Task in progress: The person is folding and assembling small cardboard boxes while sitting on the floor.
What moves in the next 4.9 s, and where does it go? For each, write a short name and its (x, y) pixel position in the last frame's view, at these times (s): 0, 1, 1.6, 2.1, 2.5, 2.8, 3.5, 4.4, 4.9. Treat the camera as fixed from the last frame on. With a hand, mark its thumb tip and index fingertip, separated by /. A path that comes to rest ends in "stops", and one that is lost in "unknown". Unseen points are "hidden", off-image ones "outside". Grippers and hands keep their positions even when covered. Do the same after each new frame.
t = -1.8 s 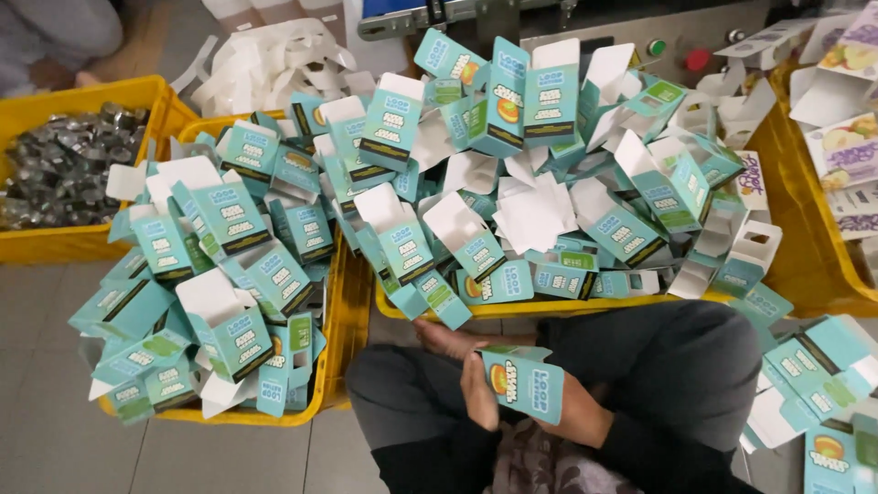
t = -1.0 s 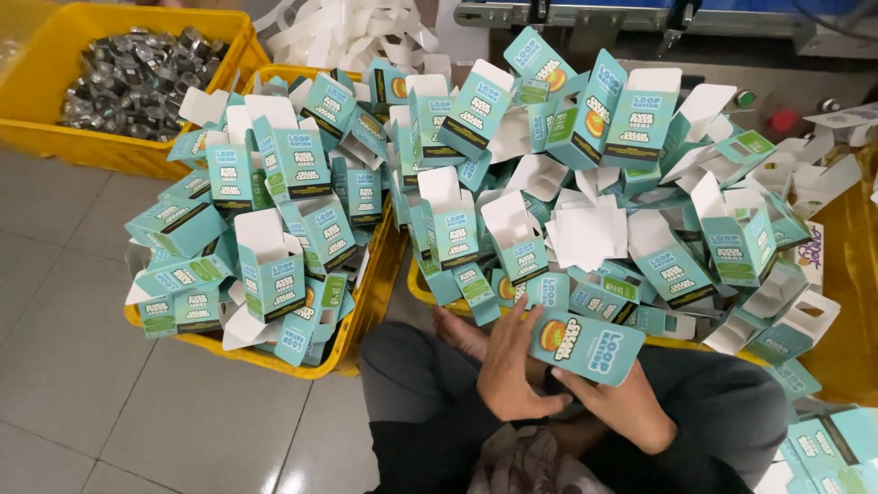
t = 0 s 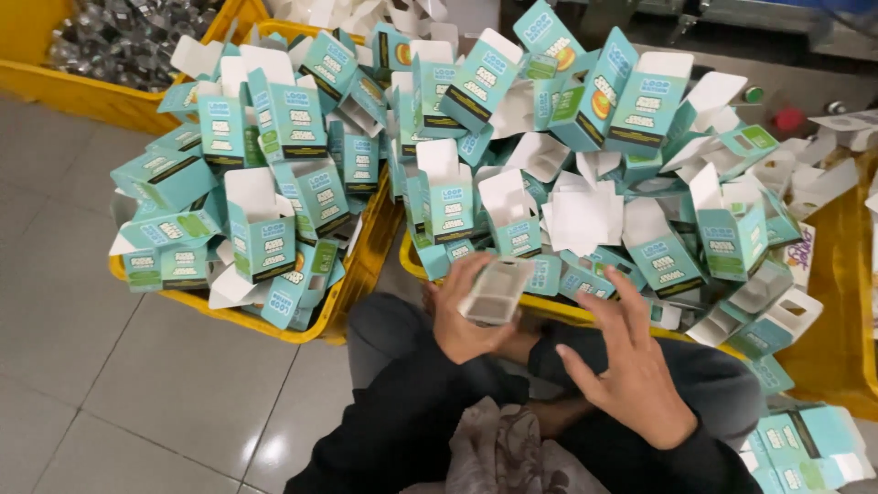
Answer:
teal cardboard box: (495, 291) (195, 128) hidden hidden hidden hidden hidden (202, 152) (202, 152)
teal cardboard box: outside outside outside outside outside outside outside (517, 296) (571, 320)
left hand: (514, 316)/(486, 254) (190, 155)/(163, 134) (532, 388)/(528, 375) (549, 391)/(537, 389) (545, 395)/(534, 391) (542, 395)/(534, 390) (544, 384)/(543, 376) (511, 292)/(501, 257) (567, 292)/(560, 260)
right hand: (564, 351)/(577, 293) (589, 377)/(588, 333) (797, 453)/(861, 477) (750, 449)/outside outside outside outside (604, 304)/(598, 268) (597, 305)/(580, 267)

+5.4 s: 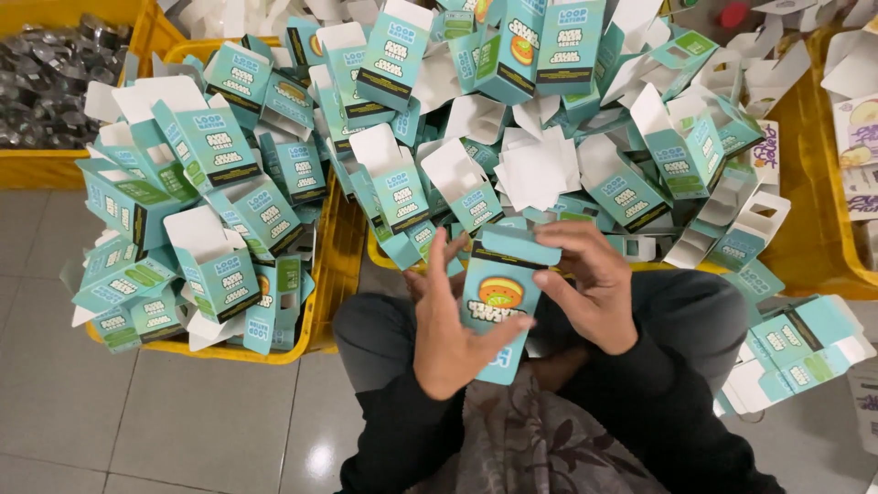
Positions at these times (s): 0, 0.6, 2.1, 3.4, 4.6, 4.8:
teal cardboard box: (502, 295) (514, 298) (493, 342) (415, 232) (456, 231) (460, 232)
white paper insert: hidden hidden (537, 167) (541, 261) (472, 281) (462, 284)
left hand: (526, 313)/(441, 229) (542, 325)/(485, 243) (487, 339)/(490, 308) (377, 215)/(415, 211) (420, 208)/(458, 221) (423, 216)/(450, 235)
right hand: (532, 269)/(532, 231) (533, 267)/(520, 254) (516, 192)/(563, 156) (543, 279)/(540, 237) (472, 265)/(480, 277) (455, 302)/(468, 263)

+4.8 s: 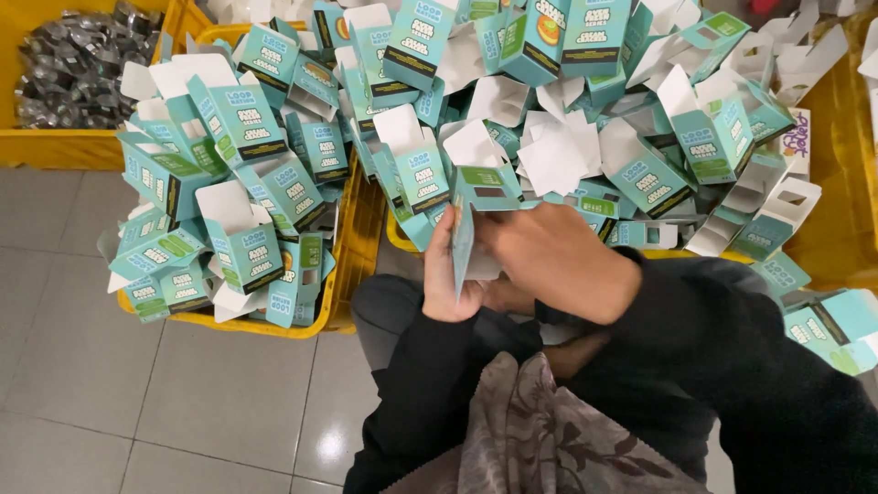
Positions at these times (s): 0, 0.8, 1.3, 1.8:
teal cardboard box: (480, 213) (84, 196) (132, 280) (154, 303)
left hand: (443, 197)/(469, 216) (21, 210)/(31, 184) (132, 297)/(115, 283) (213, 316)/(220, 297)
right hand: (476, 278)/(489, 240) (607, 296)/(601, 272) (636, 298)/(632, 282) (631, 290)/(629, 280)

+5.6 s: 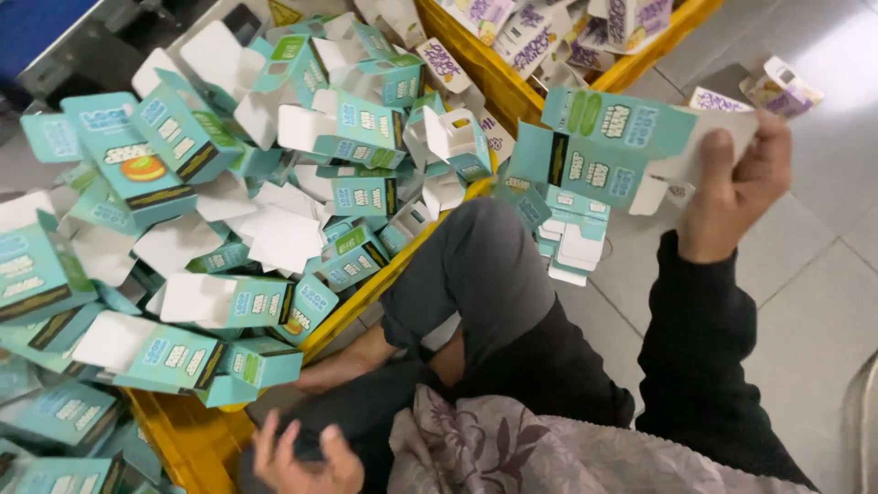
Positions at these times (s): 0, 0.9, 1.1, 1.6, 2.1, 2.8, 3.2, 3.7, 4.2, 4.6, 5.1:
teal cardboard box: (617, 148) (325, 312) (325, 331) (342, 342) (339, 367) (350, 368) (347, 368) (342, 370) (347, 365) (350, 365) (346, 377)
left hand: (329, 426)/(299, 425) (300, 314)/(305, 315) (310, 332)/(273, 301) (350, 353)/(268, 325) (330, 377)/(244, 362) (393, 362)/(290, 352) (392, 362)/(285, 355) (388, 363)/(279, 357) (393, 364)/(284, 362) stops
right hand: (720, 132)/(733, 117) (374, 291)/(336, 269) (370, 302)/(319, 321) (356, 324)/(325, 258) (346, 328)/(360, 294) (337, 321)/(323, 326) (338, 331)/(321, 333) (336, 330)/(321, 334) (346, 333)/(329, 327) (341, 337)/(324, 325) (339, 372)/(316, 357)

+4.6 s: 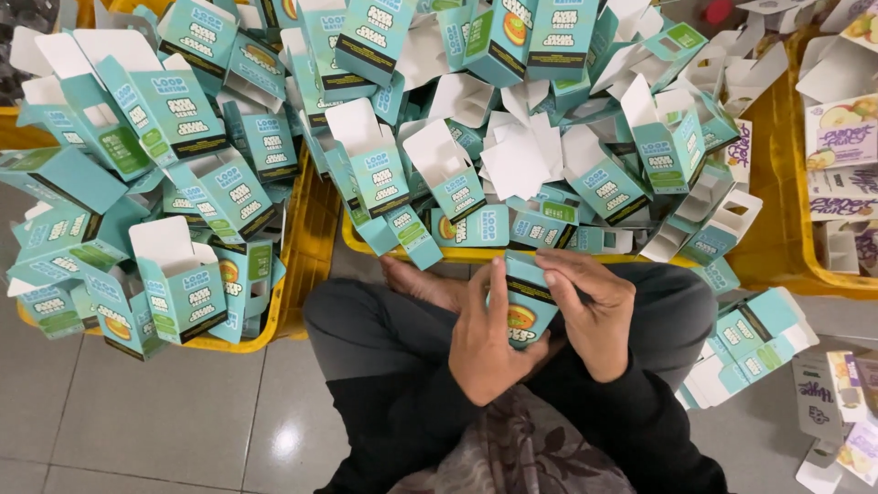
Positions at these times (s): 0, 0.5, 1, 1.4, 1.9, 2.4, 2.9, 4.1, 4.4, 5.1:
teal cardboard box: (525, 302) (514, 307) (489, 328) (426, 310) (431, 306) (440, 272) (467, 325) (463, 348) (493, 343) (494, 344)
white paper insert: hidden hidden (531, 159) (531, 159) (538, 164) (532, 216) (514, 243) (538, 236) (522, 264) (491, 284)
left hand: (542, 334)/(500, 259) (537, 329)/(492, 257) (501, 342)/(475, 261) (399, 276)/(453, 280) (402, 268)/(462, 270) (405, 219)/(457, 220) (461, 336)/(473, 253) (474, 343)/(475, 297) (496, 313)/(484, 277) (487, 289)/(489, 282)
right hand: (544, 277)/(541, 257) (517, 300)/(517, 274) (486, 302)/(475, 271) (502, 193)/(549, 144) (517, 202)/(562, 143) (594, 215)/(523, 229) (560, 232)/(513, 253) (557, 243)/(547, 217) (543, 267)/(529, 247) (499, 304)/(492, 287)

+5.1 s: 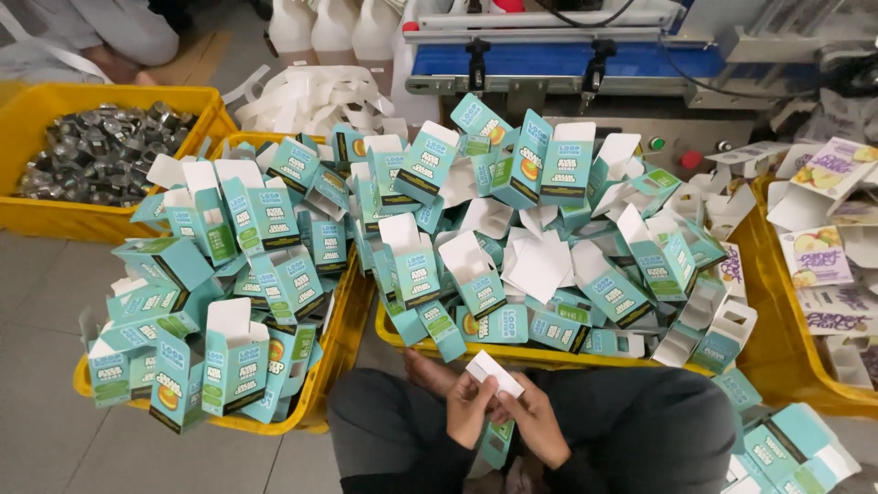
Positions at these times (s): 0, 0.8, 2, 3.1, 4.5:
teal cardboard box: (497, 439) (448, 306) (480, 265) (481, 291) (284, 154)
white paper insert: (494, 376) (573, 328) (497, 289) (488, 301) hidden
left hand: (490, 383)/(492, 377) (421, 260)/(453, 257) (455, 237)/(479, 233) (453, 246)/(479, 236) (312, 174)/(226, 143)
right hand: (501, 396)/(494, 380) (592, 330)/(588, 314) (513, 267)/(516, 279) (503, 291)/(486, 289) (607, 407)/(608, 385)

